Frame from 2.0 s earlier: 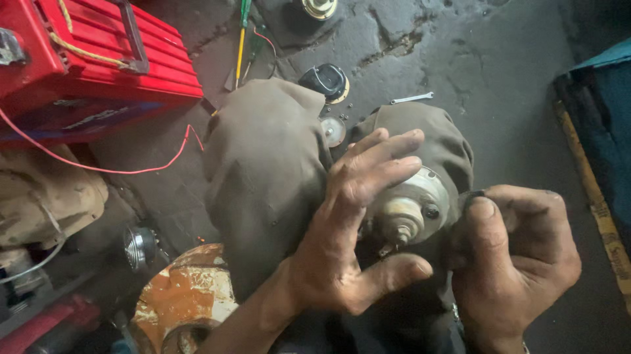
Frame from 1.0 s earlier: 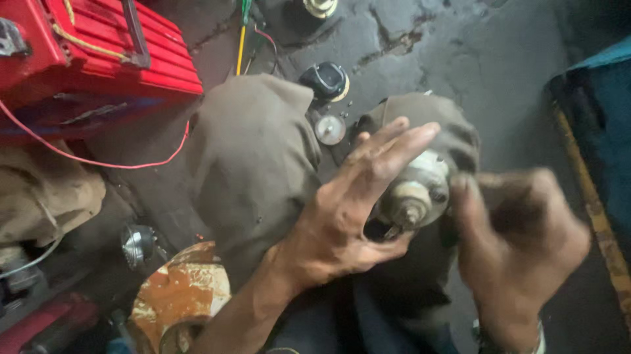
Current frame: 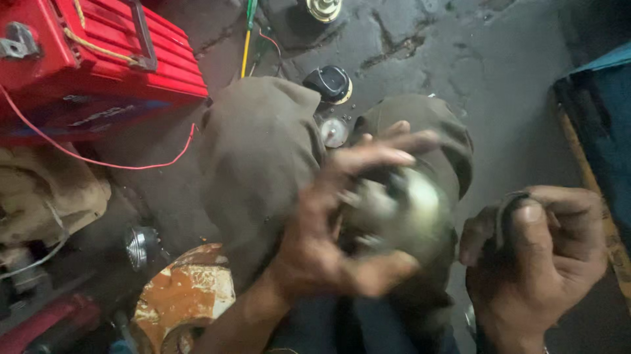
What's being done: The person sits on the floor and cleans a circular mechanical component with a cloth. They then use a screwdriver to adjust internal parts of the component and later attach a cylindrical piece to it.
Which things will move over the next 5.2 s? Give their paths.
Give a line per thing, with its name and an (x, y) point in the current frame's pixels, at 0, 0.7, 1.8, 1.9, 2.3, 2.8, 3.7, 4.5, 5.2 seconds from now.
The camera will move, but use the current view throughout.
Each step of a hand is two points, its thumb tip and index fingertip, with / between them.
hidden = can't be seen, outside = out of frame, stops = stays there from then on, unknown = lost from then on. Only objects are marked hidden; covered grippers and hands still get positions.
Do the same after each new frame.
round metal horn housing: (396, 214) (342, 185) (350, 188) (358, 201) (354, 199) (346, 199) (349, 210) (330, 209) (346, 218)
small grey piece of abrasive cloth: (503, 221) (448, 225) (382, 176) (393, 213) (388, 208) (392, 173) (396, 166) (369, 174) (349, 187)
left hand: (412, 269)/(393, 168) (284, 140)/(338, 134) (314, 147)/(356, 154) (315, 143)/(352, 152) (311, 138)/(349, 143) (307, 149)/(350, 154) (310, 161)/(354, 172) (297, 141)/(338, 156) (309, 157)/(358, 173)
right hand: (520, 204)/(515, 211) (471, 218)/(470, 217) (388, 182)/(410, 196) (392, 199)/(408, 211) (389, 186)/(406, 210) (403, 178)/(415, 194) (405, 184)/(419, 195) (376, 164)/(393, 170) (362, 199)/(385, 207)

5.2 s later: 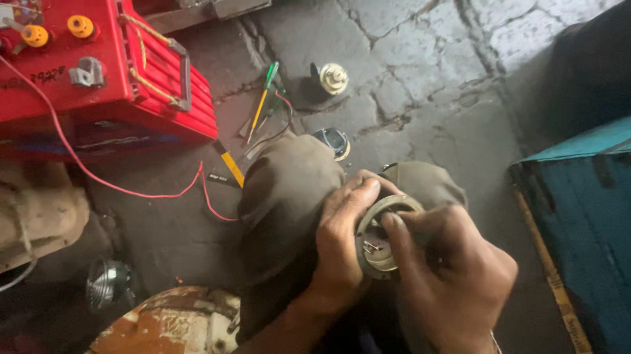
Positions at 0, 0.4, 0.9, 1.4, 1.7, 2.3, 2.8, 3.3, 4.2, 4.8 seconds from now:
round metal horn housing: (386, 236) (391, 247) (380, 247) (397, 237) (393, 235) (391, 235) (390, 230) (396, 233) (395, 210) (395, 204)
small grey piece of abrasive cloth: (386, 214) (471, 230) (384, 210) (374, 220) (377, 218) (389, 206) (380, 213) (372, 225) (369, 225) (374, 221)
left hand: (363, 185)/(396, 203) (364, 190)/(394, 205) (369, 196)/(386, 196) (367, 189)/(398, 203) (364, 190)/(397, 208) (372, 187)/(391, 199) (367, 190)/(385, 185) (378, 191)/(383, 186) (357, 169)/(392, 182) (357, 169)/(389, 177)
right hand: (396, 223)/(415, 231) (477, 241)/(490, 225) (391, 225)/(393, 215) (397, 240)/(384, 221) (388, 240)/(378, 221) (405, 236)/(392, 212) (399, 227)/(388, 209) (393, 224)/(390, 213) (384, 251)/(374, 230) (376, 253)/(375, 235)

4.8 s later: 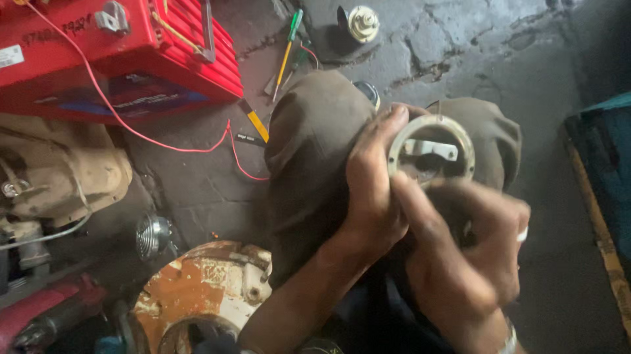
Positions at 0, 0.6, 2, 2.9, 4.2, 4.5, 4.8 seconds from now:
round metal horn housing: (430, 157) (435, 173) (455, 169) (438, 171) (441, 168) (440, 168) (435, 152)
small grey piece of abrasive cloth: (406, 174) (467, 192) (443, 191) (453, 208) (431, 225) (446, 212) (483, 244)
left hand: (388, 117)/(425, 127) (404, 142)/(437, 145) (432, 150)/(456, 151) (404, 132)/(438, 139) (417, 130)/(445, 135) (412, 124)/(443, 129) (401, 111)/(434, 117)
right hand: (406, 210)/(408, 189) (480, 213)/(480, 201) (456, 205)/(445, 187) (441, 202)/(453, 199) (442, 233)/(472, 205) (455, 236)/(472, 225) (493, 247)/(502, 231)

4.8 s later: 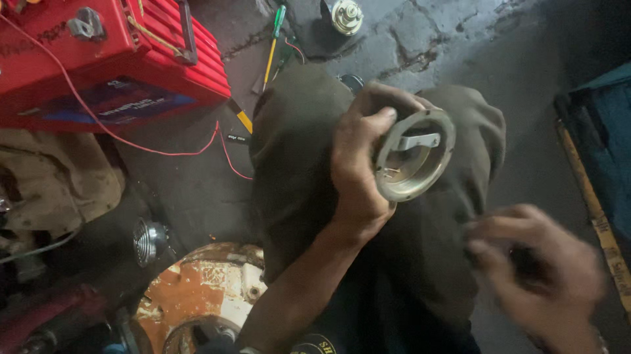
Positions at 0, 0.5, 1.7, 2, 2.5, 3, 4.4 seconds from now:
round metal horn housing: (414, 155) (319, 115) (347, 189) (340, 140) (417, 147) (440, 150) (431, 148)
green-handled screwdriver with bare steel shaft: (282, 62) (282, 62) (268, 42) outside (491, 171) (508, 165) (492, 151)
left hand: (378, 116)/(412, 120) (278, 84)/(315, 77) (318, 175)/(346, 171) (308, 124)/(334, 116) (390, 115)/(418, 112) (414, 122)/(446, 122) (406, 111)/(433, 107)
right hand: (481, 243)/(489, 227) (492, 133)/(494, 127) (281, 65)/(273, 63) outside (504, 199)/(499, 169) (507, 199)/(493, 171) (485, 182)/(489, 179)

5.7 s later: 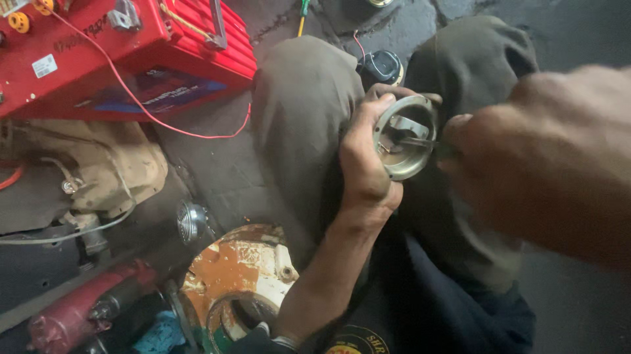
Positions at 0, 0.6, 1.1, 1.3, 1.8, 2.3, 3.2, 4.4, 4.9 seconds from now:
round metal horn housing: (404, 137) (396, 136) (390, 131) (386, 128) (386, 123) (386, 123) (371, 120) (375, 151) (388, 149)
green-handled screwdriver with bare steel shaft: (439, 147) (431, 156) (423, 165) (419, 163) (420, 161) (420, 160) (452, 167) (430, 177) (432, 168)
left hand: (381, 100)/(407, 96) (369, 101)/(392, 98) (364, 97)/(381, 92) (362, 94)/(383, 90) (359, 91)/(385, 91) (362, 89)/(377, 86) (340, 87)/(368, 84) (343, 104)/(379, 108) (362, 99)/(395, 106)
right hand: (449, 176)/(484, 172) (439, 184)/(444, 150) (432, 201)/(434, 153) (423, 190)/(430, 152) (423, 184)/(430, 148) (424, 179)/(430, 143) (456, 190)/(476, 153) (454, 214)/(434, 185) (454, 198)/(438, 179)

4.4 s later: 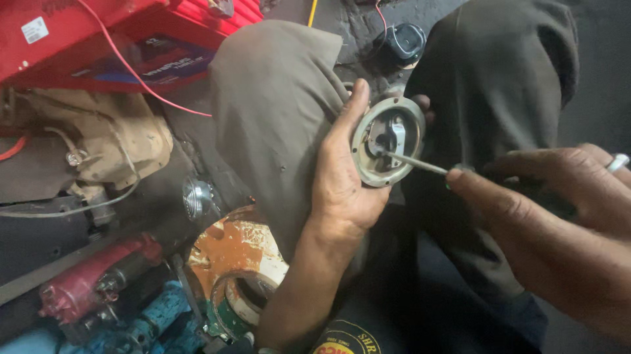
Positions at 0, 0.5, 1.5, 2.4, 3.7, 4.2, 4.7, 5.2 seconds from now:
round metal horn housing: (387, 142) (403, 139) (408, 132) (421, 130) (430, 141) (418, 133) (438, 127) (440, 134)
green-handled screwdriver with bare steel shaft: (449, 173) (452, 164) (440, 160) (419, 164) (452, 163) (423, 157) (424, 158) (444, 175)
left hand: (354, 87)/(395, 93) (377, 83)/(413, 91) (396, 82)/(423, 82) (416, 77)/(435, 78) (432, 99)/(439, 93) (410, 84)/(423, 83) (431, 78)/(448, 86) (427, 81)/(447, 91)
right hand: (473, 215)/(453, 183) (474, 198)/(458, 176) (452, 182)/(435, 146) (420, 177)/(411, 195) (472, 173)/(481, 188) (429, 164)/(423, 192) (423, 174)/(418, 187) (448, 177)/(436, 213)

